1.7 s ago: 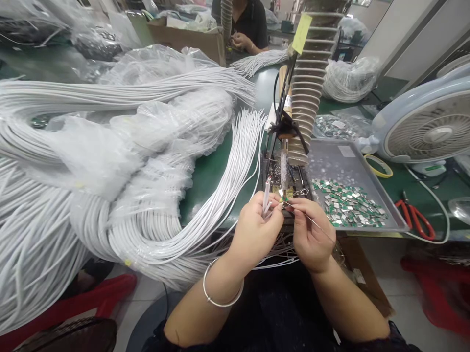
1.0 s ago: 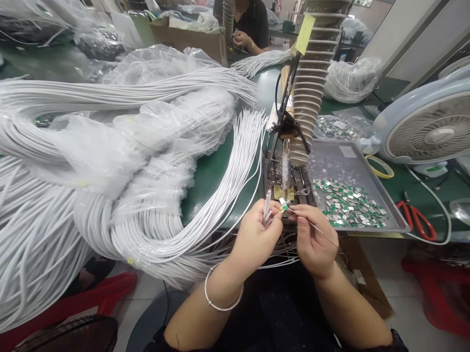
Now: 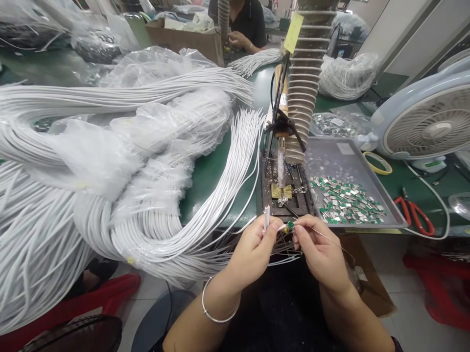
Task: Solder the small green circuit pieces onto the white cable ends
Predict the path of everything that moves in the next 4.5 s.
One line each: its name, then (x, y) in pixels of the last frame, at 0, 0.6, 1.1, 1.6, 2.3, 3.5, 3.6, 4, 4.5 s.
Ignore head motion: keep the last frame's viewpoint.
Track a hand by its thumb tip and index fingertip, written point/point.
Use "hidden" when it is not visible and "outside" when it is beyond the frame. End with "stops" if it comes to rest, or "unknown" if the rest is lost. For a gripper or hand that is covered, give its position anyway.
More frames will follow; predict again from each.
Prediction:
small bunch of white cables: (267, 221) (255, 217) (256, 216) (257, 216) (259, 218) (258, 211) (258, 209) (258, 205) (258, 203)
thin solder wire: (317, 233) (355, 214) (352, 201) (344, 208) (315, 221) (312, 235) (312, 232) (309, 226) (308, 225)
small green circuit piece: hidden hidden hidden (315, 200) (286, 209) (283, 206) (284, 204) (284, 201) (285, 199)
left hand: (279, 220)/(283, 233) (266, 214)/(270, 219) (275, 215)/(272, 221) (278, 214)/(273, 221) (280, 215)/(277, 225) (279, 210)/(277, 219) (279, 209)/(277, 218) (278, 207)/(277, 214) (280, 204)/(278, 212)
right hand: (297, 227)/(292, 230) (335, 202)/(327, 200) (327, 192)/(321, 192) (322, 200)/(315, 198) (292, 214)/(289, 215) (296, 223)/(290, 217) (296, 220)/(289, 215) (293, 214)/(286, 208) (294, 212)/(285, 206)

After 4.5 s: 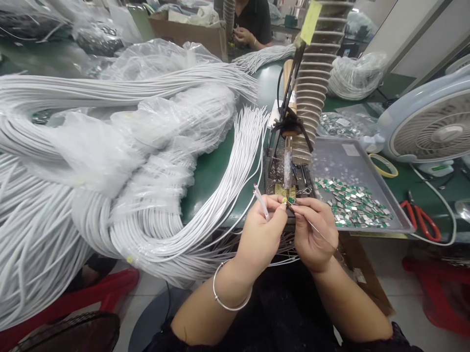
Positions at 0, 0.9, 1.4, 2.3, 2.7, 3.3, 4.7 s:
small bunch of white cables: (262, 203) (263, 210) (267, 215) (268, 205) (267, 200) (267, 200) (265, 227)
thin solder wire: (314, 228) (315, 224) (310, 227) (315, 227) (314, 224) (313, 224) (369, 236)
left hand: (285, 205)/(283, 213) (285, 210)/(281, 219) (286, 215)/(290, 222) (286, 210)/(283, 214) (286, 207)/(282, 212) (286, 207)/(282, 211) (282, 229)/(281, 239)
right hand: (299, 214)/(291, 208) (305, 217)/(294, 206) (299, 217)/(290, 211) (299, 215)/(292, 213) (297, 211)/(290, 209) (296, 211)/(290, 208) (342, 219)/(330, 208)

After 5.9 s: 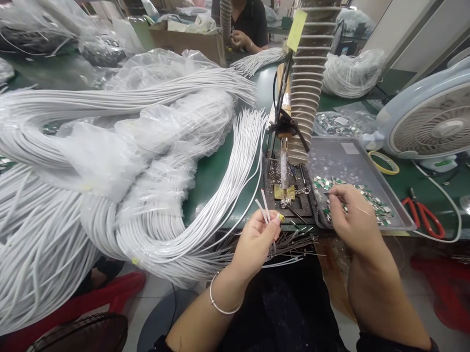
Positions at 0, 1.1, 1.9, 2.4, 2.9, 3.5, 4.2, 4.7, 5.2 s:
small bunch of white cables: (267, 214) (269, 214) (265, 211) (266, 208) (267, 204) (267, 203) (266, 206) stops
thin solder wire: (355, 207) (317, 227) (316, 237) (316, 238) (316, 235) (316, 233) (318, 233) (316, 231) (316, 226)
small green circuit piece: (327, 192) (289, 214) (285, 209) (287, 205) (288, 203) (289, 200) (286, 205) stops
left hand: (281, 217)/(278, 220) (285, 217)/(285, 221) (281, 213)/(280, 214) (284, 210)/(281, 210) (285, 207)/(281, 210) (284, 205)/(281, 208) (282, 209)/(280, 213) (283, 213)/(281, 222) (284, 211)/(279, 217)
right hand: (333, 198)/(327, 198) (296, 217)/(289, 216) (301, 231)/(294, 219) (300, 226)/(290, 219) (299, 223)/(288, 214) (298, 222)/(290, 212) (301, 224)/(292, 214) (296, 217)/(288, 211) (292, 217)/(289, 211)

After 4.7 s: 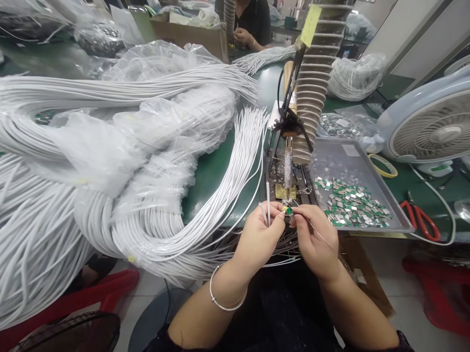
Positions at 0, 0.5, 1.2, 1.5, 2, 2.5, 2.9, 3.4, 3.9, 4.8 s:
small bunch of white cables: (267, 210) (268, 208) (267, 200) (266, 199) (266, 199) (264, 205) (264, 208) (264, 201) (264, 201) (264, 205)
thin solder wire: (317, 232) (318, 227) (319, 220) (319, 220) (319, 220) (317, 224) (319, 222) (319, 218) (319, 217) (314, 225)
left hand: (285, 212)/(282, 221) (286, 210)/(281, 217) (286, 204)/(278, 210) (289, 203)/(280, 207) (288, 203)/(281, 208) (286, 208)/(278, 215) (283, 209)/(279, 211) (280, 202)/(280, 209) (281, 201)/(281, 209) (279, 206)/(280, 211)

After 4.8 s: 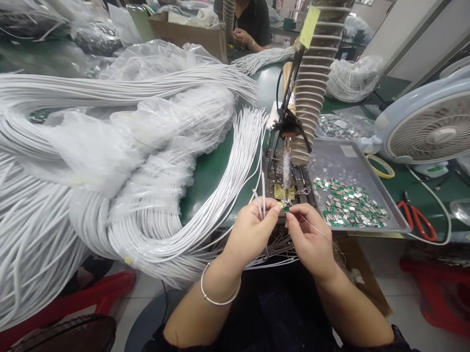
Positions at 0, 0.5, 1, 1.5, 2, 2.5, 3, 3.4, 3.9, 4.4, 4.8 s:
small green circuit piece: (287, 207) (287, 203) (285, 205) (287, 206) (289, 210) (286, 203) (285, 199) (285, 197) (285, 197) (283, 201) (285, 206)
left hand: (278, 206)/(278, 212) (282, 202)/(280, 207) (280, 203)/(278, 210) (282, 211)/(281, 216) (286, 217)/(284, 221) (284, 212)/(282, 215) (283, 206)/(282, 211) (284, 204)/(283, 208) (284, 205)/(282, 208) (282, 209)/(280, 212) (280, 212)/(280, 217)
right hand: (289, 216)/(287, 215) (292, 211)/(289, 208) (291, 213)/(287, 211) (297, 214)/(289, 210) (303, 217)/(305, 199) (303, 219)/(296, 214) (300, 218)/(293, 213) (299, 216)/(292, 210) (299, 216)/(292, 210) (298, 218)/(290, 214) (300, 220)/(292, 217)

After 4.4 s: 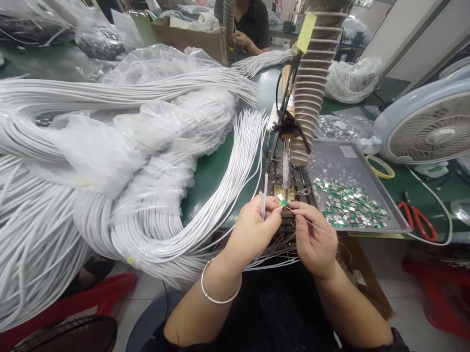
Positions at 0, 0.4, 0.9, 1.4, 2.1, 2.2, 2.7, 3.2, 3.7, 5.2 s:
small bunch of white cables: (264, 203) (263, 211) (262, 211) (263, 202) (263, 204) (263, 206) (264, 217) (263, 232) (251, 221) (264, 228)
thin solder wire: (315, 226) (316, 227) (315, 230) (315, 225) (316, 227) (316, 228) (318, 233) (330, 245) (362, 213) (320, 227)
small green circuit piece: (283, 201) (285, 207) (287, 207) (289, 203) (289, 204) (288, 206) (289, 216) (288, 227) (295, 229) hidden
left hand: (282, 210)/(280, 213) (280, 212)/(281, 218) (280, 208)/(281, 217) (282, 202)/(282, 212) (282, 205)/(282, 215) (281, 206)/(280, 215) (283, 216)/(282, 223) (275, 221)/(284, 229) (261, 211)/(264, 216) (288, 215)/(284, 223)
right hand: (298, 219)/(290, 214) (300, 220)/(292, 217) (297, 221)/(290, 217) (297, 215)/(291, 211) (300, 216)/(292, 212) (300, 218)/(291, 215) (303, 228)/(293, 222) (311, 237)/(299, 229) (337, 198)/(328, 193) (296, 220)/(293, 216)

